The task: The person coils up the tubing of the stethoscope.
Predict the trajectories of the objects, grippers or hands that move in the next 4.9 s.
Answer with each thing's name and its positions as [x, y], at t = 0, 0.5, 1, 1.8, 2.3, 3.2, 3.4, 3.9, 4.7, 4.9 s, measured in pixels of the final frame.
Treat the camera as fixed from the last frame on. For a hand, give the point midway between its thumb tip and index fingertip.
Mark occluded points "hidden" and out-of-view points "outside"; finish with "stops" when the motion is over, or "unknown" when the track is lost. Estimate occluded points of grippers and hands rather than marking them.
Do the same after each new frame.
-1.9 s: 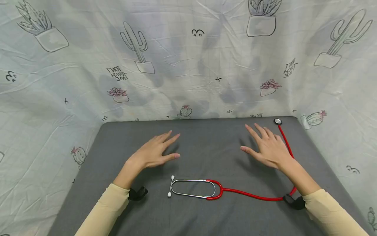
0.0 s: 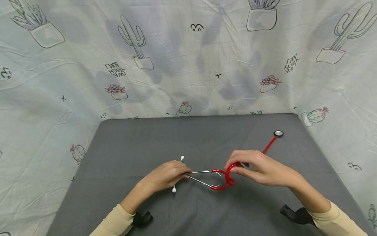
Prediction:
red stethoscope: [227, 178] [237, 165] [234, 155] [214, 130] [204, 128] [205, 139] [207, 144] [225, 160] [206, 130] [199, 125]
left hand: [188, 177] [199, 173] [194, 159] [190, 144] [184, 139] [184, 146] [189, 152] [203, 170] [186, 143] [179, 137]
right hand: [228, 174] [207, 142] [198, 152] [194, 160] [200, 168] [212, 156] [213, 143] [216, 120] [218, 137] [213, 141]

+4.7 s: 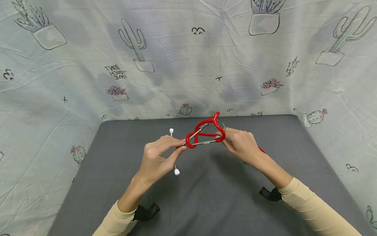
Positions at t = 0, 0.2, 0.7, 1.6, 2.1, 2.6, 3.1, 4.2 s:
red stethoscope: [206, 134] [199, 128] [192, 129] [190, 133] [196, 142] [208, 156] [215, 163] [214, 149]
left hand: [185, 147] [179, 141] [176, 140] [174, 143] [180, 149] [188, 161] [196, 170] [196, 161]
right hand: [218, 141] [213, 145] [212, 164] [215, 179] [224, 167] [222, 150] [218, 133] [215, 134]

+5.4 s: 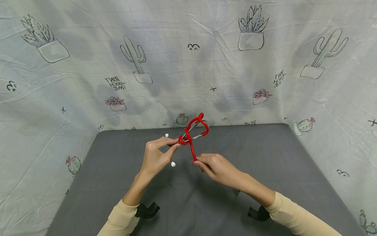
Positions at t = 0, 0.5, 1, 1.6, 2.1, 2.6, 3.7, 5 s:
red stethoscope: [191, 133] [191, 132] [179, 131] [198, 153] [210, 166] [210, 161] [196, 141] [193, 147]
left hand: [178, 145] [178, 143] [167, 141] [180, 160] [190, 173] [191, 167] [179, 150] [180, 154]
right hand: [191, 168] [196, 167] [207, 177] [213, 148] [209, 131] [204, 143] [199, 172] [214, 172]

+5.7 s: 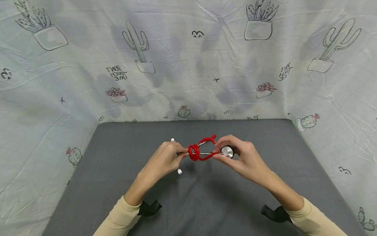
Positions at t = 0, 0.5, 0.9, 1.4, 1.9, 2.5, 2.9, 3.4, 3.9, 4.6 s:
red stethoscope: [200, 150] [200, 146] [200, 141] [200, 142] [203, 141] [207, 138] [206, 138] [205, 139] [205, 139] [203, 153]
left hand: [186, 156] [187, 152] [187, 148] [188, 149] [191, 148] [194, 145] [193, 145] [191, 146] [191, 146] [191, 158]
right hand: [213, 156] [210, 133] [208, 139] [206, 141] [211, 135] [217, 126] [214, 129] [214, 128] [216, 128] [213, 146]

